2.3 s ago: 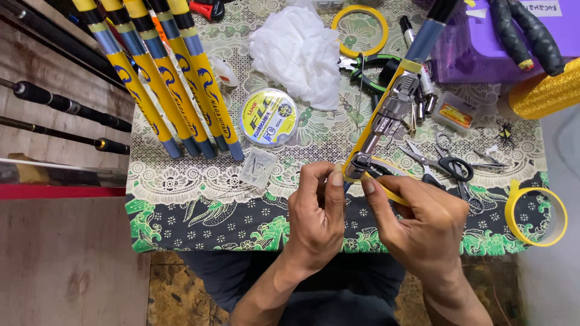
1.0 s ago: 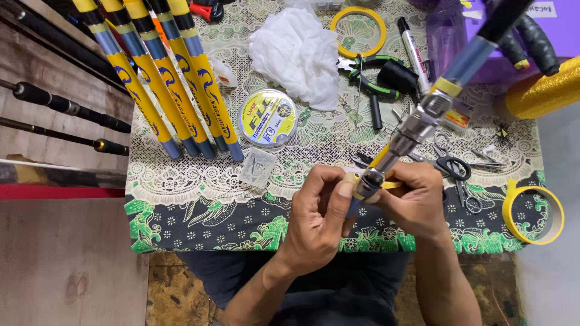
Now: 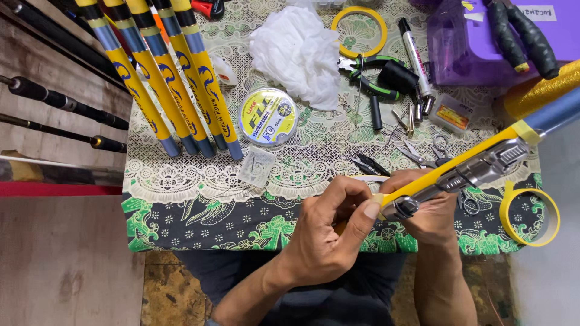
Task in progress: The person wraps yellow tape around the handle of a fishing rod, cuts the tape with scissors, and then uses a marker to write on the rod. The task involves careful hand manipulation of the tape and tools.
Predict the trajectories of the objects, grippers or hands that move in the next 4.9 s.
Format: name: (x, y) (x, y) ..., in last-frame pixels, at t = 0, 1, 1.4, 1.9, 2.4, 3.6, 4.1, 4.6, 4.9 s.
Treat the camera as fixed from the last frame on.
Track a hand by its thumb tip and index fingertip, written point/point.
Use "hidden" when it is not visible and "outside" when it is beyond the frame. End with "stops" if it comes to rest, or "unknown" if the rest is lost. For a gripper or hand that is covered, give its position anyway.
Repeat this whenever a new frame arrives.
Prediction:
yellow and black fishing rod with metal reel seat: (471, 159) (475, 177) (475, 177) (470, 170) (454, 156) (400, 132) (394, 133) (404, 141) (411, 146)
thin yellow tape roll: (373, 180) (379, 182) (380, 182) (384, 186) (364, 183) (394, 196) (394, 198) (395, 202) (389, 202)
left hand: (376, 208)/(371, 205) (384, 207)/(377, 209) (385, 206)/(373, 206) (374, 206)/(371, 191) (372, 219)/(372, 194) (347, 214)/(350, 192) (358, 227)/(336, 200) (353, 221)/(352, 221) (351, 222)/(363, 227)
right hand: (385, 204)/(386, 199) (393, 213)/(390, 204) (395, 213)/(390, 204) (395, 208)/(390, 199) (380, 194)/(388, 194) (382, 201)/(385, 209) (383, 207)/(385, 213) (381, 208)/(383, 214) (381, 213)/(382, 215)

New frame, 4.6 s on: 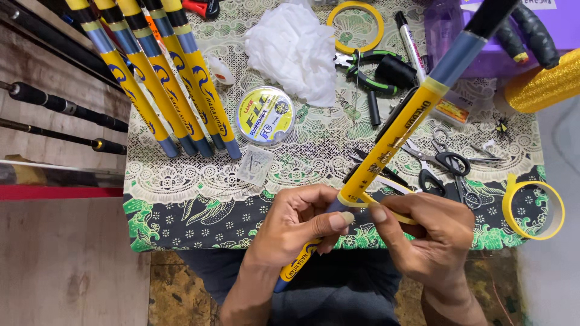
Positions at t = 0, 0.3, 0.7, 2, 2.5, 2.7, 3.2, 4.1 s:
yellow and black fishing rod with metal reel seat: (397, 136) (404, 141) (412, 144) (376, 150) (355, 148) (357, 143) (365, 138) (367, 142)
thin yellow tape roll: (390, 197) (383, 198) (390, 202) (369, 207) (345, 197) (349, 198) (348, 194) (349, 193)
black thread snips: (388, 172) (388, 172) (388, 172) (388, 172) (388, 172) (382, 164) (389, 157) (387, 166)
left hand: (347, 218)/(347, 218) (345, 218)/(358, 224) (339, 207)/(370, 217) (343, 204)/(336, 205) (331, 200)/(326, 202) (333, 196)/(327, 199) (335, 194)/(336, 192) (336, 197)/(333, 196)
right hand: (375, 204)/(378, 210) (376, 209)/(377, 211) (382, 213)/(385, 223) (355, 210)/(349, 199) (431, 179)/(435, 166) (376, 180)/(387, 154) (400, 180)/(385, 155) (390, 182)/(400, 157)

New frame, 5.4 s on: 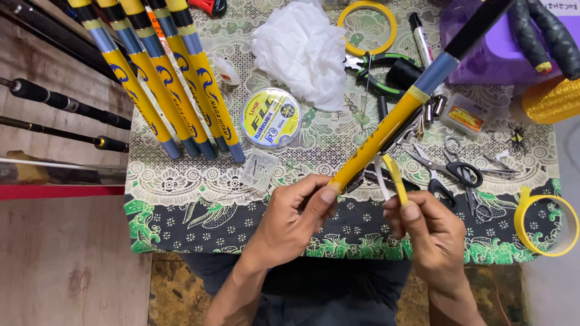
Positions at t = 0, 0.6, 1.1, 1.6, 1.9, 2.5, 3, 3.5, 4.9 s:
yellow and black fishing rod with metal reel seat: (381, 138) (369, 132) (382, 141) (381, 142) (381, 140) (382, 146) (384, 149) (394, 151) (396, 156)
thin yellow tape roll: (391, 181) (372, 209) (356, 216) (358, 216) (358, 216) (380, 214) (390, 211) (391, 215) (394, 216)
left hand: (333, 193)/(341, 201) (313, 192)/(337, 184) (318, 198)/(346, 190) (326, 200)/(347, 189) (330, 202)/(348, 183) (332, 203)/(352, 196) (329, 200)/(338, 204) (336, 220)/(352, 212) (345, 231)/(358, 210)
right hand: (406, 205)/(387, 206) (394, 232)/(383, 226) (379, 231)/(366, 231) (378, 231)/(362, 233) (377, 230)/(361, 232) (373, 222)/(372, 228) (381, 219)/(383, 230) (376, 219)/(381, 232) (385, 223)/(392, 245)

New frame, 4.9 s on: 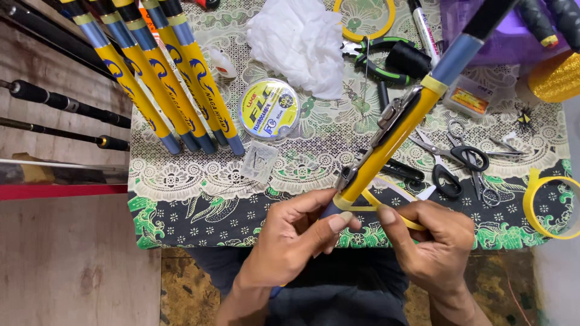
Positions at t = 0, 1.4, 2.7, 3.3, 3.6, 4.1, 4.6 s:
yellow and black fishing rod with metal reel seat: (393, 138) (412, 151) (346, 144) (362, 133) (375, 136) (364, 131) (372, 126)
thin yellow tape roll: (394, 201) (379, 198) (331, 192) (338, 194) (327, 179) (337, 190) (351, 196)
black thread snips: (401, 170) (401, 170) (384, 160) (373, 182) (353, 190) (398, 164) (388, 163)
left hand: (343, 217)/(357, 196) (350, 231)/(361, 230) (326, 203)/(321, 210) (336, 199)/(333, 204) (338, 207)/(326, 210) (338, 195)/(332, 202) (342, 197)/(335, 183)
right hand: (384, 208)/(393, 230) (375, 212)/(383, 228) (380, 170)/(399, 161) (367, 199)/(402, 179) (346, 210)/(404, 204) (387, 181)/(401, 157) (354, 210)/(338, 209)

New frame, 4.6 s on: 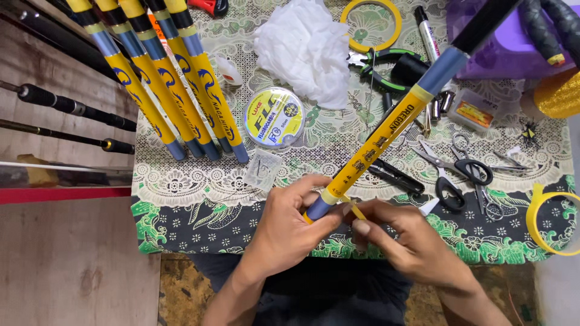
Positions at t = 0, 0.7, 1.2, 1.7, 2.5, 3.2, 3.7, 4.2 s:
yellow and black fishing rod with metal reel seat: (379, 141) (380, 139) (405, 148) (409, 149) (402, 206) (338, 237) (324, 222) (321, 224)
thin yellow tape roll: (355, 210) (389, 178) (418, 180) (408, 169) (529, 113) (443, 152) (400, 186) (360, 197)
left hand: (347, 212)/(340, 197) (333, 197)/(343, 207) (341, 203)/(357, 221) (346, 204)/(374, 210) (357, 249)/(358, 254) (378, 245)/(379, 193) (366, 220)/(351, 163) (325, 192)/(351, 177)
right hand: (358, 224)/(342, 222) (400, 196)/(385, 199) (384, 219)/(406, 194) (358, 217)/(412, 206) (561, 125)/(512, 128) (478, 158)/(448, 178) (430, 189)/(417, 173) (372, 206)/(363, 202)

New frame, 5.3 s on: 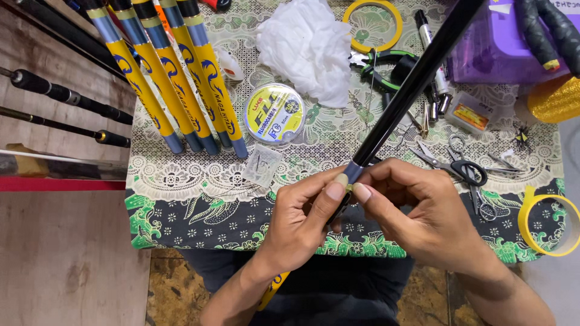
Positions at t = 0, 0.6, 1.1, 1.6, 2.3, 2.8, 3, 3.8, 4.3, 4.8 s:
yellow and black fishing rod with metal reel seat: (337, 204) (338, 203) (328, 210) (314, 221) (315, 222) (314, 221) (313, 223) (311, 234) stops
thin yellow tape roll: hidden hidden (387, 192) (393, 183) (394, 183) (395, 181) (391, 185) (389, 187) stops
left hand: (340, 186)/(360, 169) (343, 184)/(359, 167) (335, 181)/(354, 169) (331, 181)/(360, 179) (331, 183)/(362, 183) (330, 182)/(358, 176) (328, 182)/(359, 180) (334, 191)/(363, 188) (332, 190)/(360, 179) (335, 192)/(362, 196)
right hand: (357, 190)/(361, 198) (358, 189)/(362, 197) (360, 190)/(365, 174) (371, 194)/(382, 213) (373, 194)/(386, 215) (376, 191)/(389, 215) (373, 197)/(388, 221) (372, 198)/(387, 222) (367, 202)/(393, 232) (368, 203)/(388, 229)

